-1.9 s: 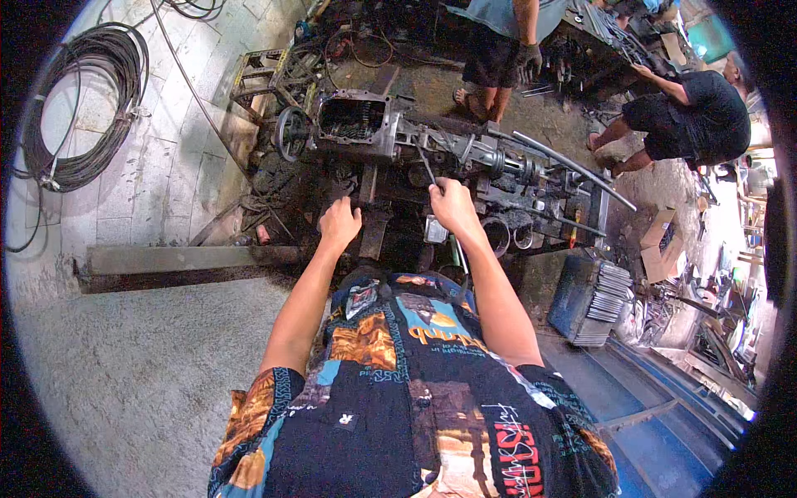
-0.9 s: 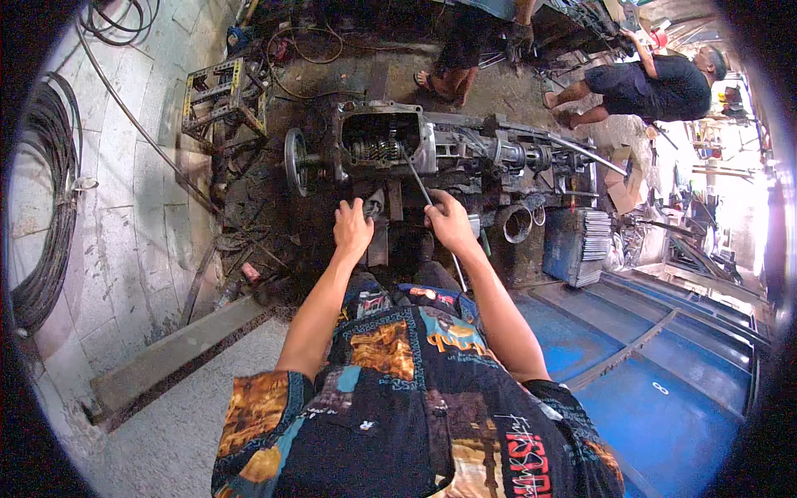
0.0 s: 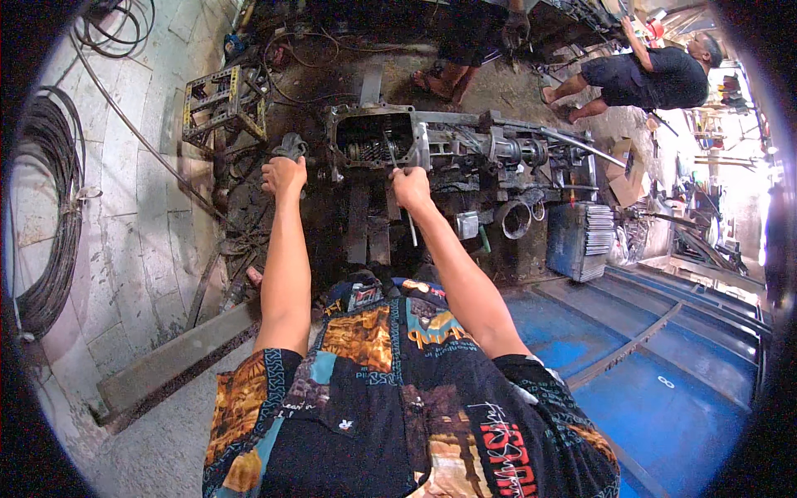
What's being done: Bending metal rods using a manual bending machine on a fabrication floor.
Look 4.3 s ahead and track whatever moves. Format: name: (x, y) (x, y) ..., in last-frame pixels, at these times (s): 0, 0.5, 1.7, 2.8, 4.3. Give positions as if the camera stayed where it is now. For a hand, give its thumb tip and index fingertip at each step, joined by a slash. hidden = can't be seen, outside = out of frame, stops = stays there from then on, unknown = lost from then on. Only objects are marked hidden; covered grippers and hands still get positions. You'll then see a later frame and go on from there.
thin metal rod: (403, 189) (413, 183) (456, 130) (446, 133) (507, 211)
dark grey rag: (290, 147) (290, 148) (290, 149) (288, 156) (364, 198)
left hand: (301, 158)/(270, 164) (299, 160)/(274, 165) (299, 162)/(273, 171) (298, 166)/(275, 173) (367, 214)/(349, 197)
right hand: (393, 171)/(395, 180) (403, 159)/(399, 167) (451, 133)/(450, 130) (453, 140)/(454, 140) (491, 198)/(490, 191)

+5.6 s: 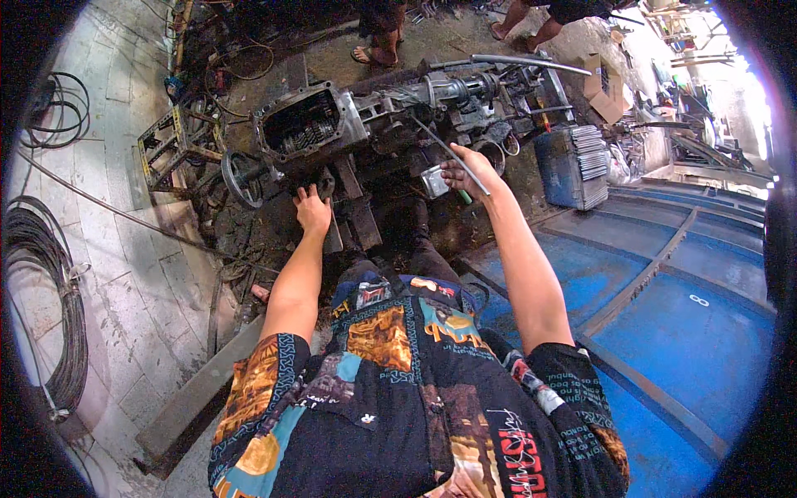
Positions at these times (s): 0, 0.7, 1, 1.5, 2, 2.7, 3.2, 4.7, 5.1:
green-handled lever: (463, 195) (463, 195) (463, 195) (463, 195) (458, 193) (443, 186) (452, 184) stops
left hand: (326, 200)/(312, 187) (383, 190)/(372, 178) (429, 189)/(419, 178) (464, 169)/(454, 158) (454, 189)/(443, 195) (447, 185)/(440, 188) (457, 184)/(443, 181) stops
right hand: (452, 144)/(447, 154) (485, 124)/(485, 122) (521, 89)/(520, 83) (511, 54)/(515, 61) (514, 52)/(518, 62) (509, 52)/(514, 63) (514, 57)/(512, 57) (520, 66)/(519, 61) (522, 63)/(521, 62)

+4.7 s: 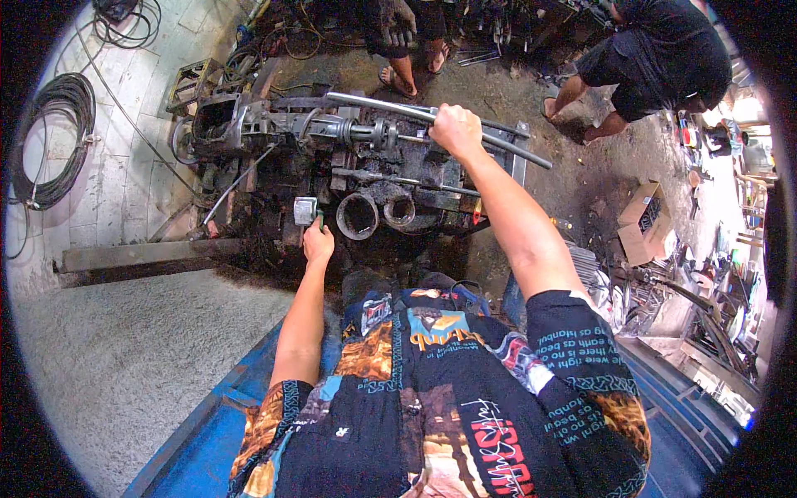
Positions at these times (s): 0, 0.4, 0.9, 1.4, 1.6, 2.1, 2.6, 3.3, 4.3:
right hand: (439, 124)/(445, 119) (445, 122)/(449, 120) (444, 122)/(449, 119) (444, 126)/(452, 119) (445, 126)/(452, 120) (444, 126)/(454, 119) (445, 125)/(455, 119) (448, 127)/(459, 120) (454, 126)/(462, 120)

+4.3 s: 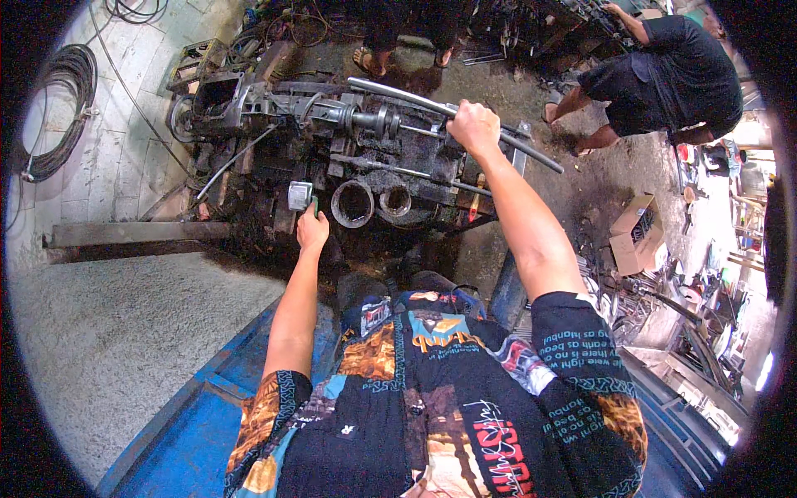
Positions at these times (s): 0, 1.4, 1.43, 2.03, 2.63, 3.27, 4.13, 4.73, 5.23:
long steel handle bar: (462, 116) (468, 118) (468, 118) (469, 119) (477, 119) (485, 123) (491, 132) stops
left hand: (321, 212)/(313, 202) (320, 211)/(313, 203) (320, 211)/(313, 203) (320, 211)/(313, 205) (326, 230)/(322, 229) (315, 209)/(306, 198) (420, 107)/(412, 101) (435, 105)/(417, 110) (432, 104)/(420, 105)
right hand: (457, 120)/(466, 116) (465, 122)/(473, 118) (464, 122)/(473, 118) (463, 124)/(474, 118) (475, 131)/(487, 120) (478, 134)/(492, 118) (535, 167)/(540, 167) (534, 164)/(538, 162) (536, 165)/(539, 161)

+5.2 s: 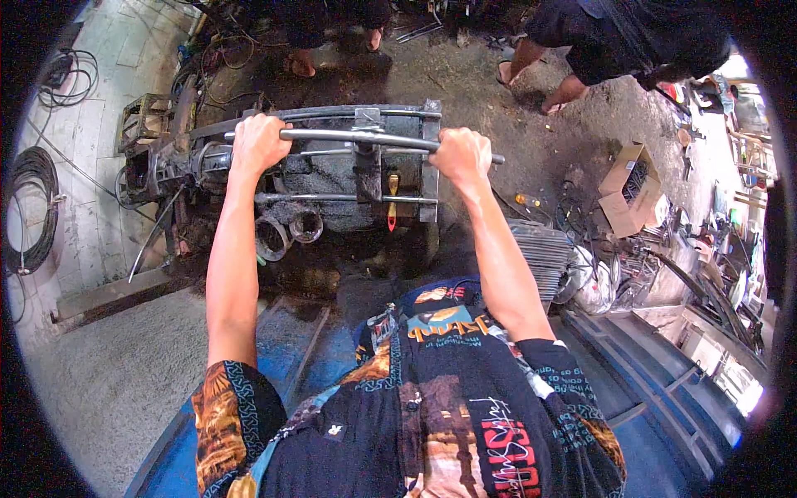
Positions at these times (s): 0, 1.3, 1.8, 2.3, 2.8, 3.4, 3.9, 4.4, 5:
long steel handle bar: (370, 138) (321, 128) (358, 144) (342, 132) (344, 131) (346, 131) (353, 132) (356, 125) (356, 125)
flat-tipped metal rod: hidden hidden hidden hidden hidden (414, 156) (460, 191) (342, 202) (342, 207)
left hand: (288, 128)/(280, 132) (285, 245)/(291, 233) (236, 295)/(243, 279) (259, 275)/(266, 265) (283, 256)/(268, 244) (274, 162)/(259, 153) (279, 120)/(271, 105) (223, 201)/(219, 189) (215, 243)/(210, 231)
right hand: (439, 153)/(445, 147) (323, 146)/(323, 134) (363, 164)/(344, 153) (362, 138)/(339, 123) (383, 162)/(377, 143) (428, 165)/(426, 155) (477, 205)/(483, 199) (352, 221)/(357, 217) (343, 214)/(347, 214)

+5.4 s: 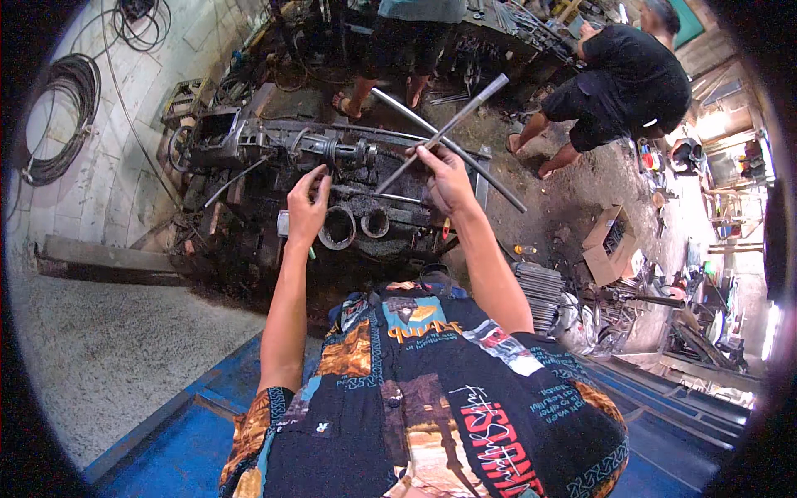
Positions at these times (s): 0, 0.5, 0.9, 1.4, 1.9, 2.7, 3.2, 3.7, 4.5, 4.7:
long steel handle bar: (452, 144) (452, 144) (452, 144) (452, 144) (452, 144) (445, 157) (442, 157) (470, 164) (473, 161) (455, 164)
flat-tipped metal rod: (441, 133) (474, 151) (484, 157) (472, 155) (437, 161) (471, 219) (498, 212) (502, 204) stops
left hand: (328, 179)/(324, 167) (414, 172)/(413, 169) (424, 167)/(426, 158) (424, 154)/(415, 171) (400, 130)/(388, 157) (420, 140)/(407, 124) (415, 156)/(389, 145) (445, 161)/(419, 152) (444, 162)/(434, 146) (433, 178)/(426, 176)
right hand: (422, 152)/(414, 151) (459, 157)/(453, 150) (472, 159)/(466, 147) (467, 146)/(458, 156) (453, 176)/(455, 162) (477, 224)/(477, 224) (501, 218)/(501, 215) (505, 208)/(502, 206) (505, 199)/(501, 197) (504, 202)/(501, 200)

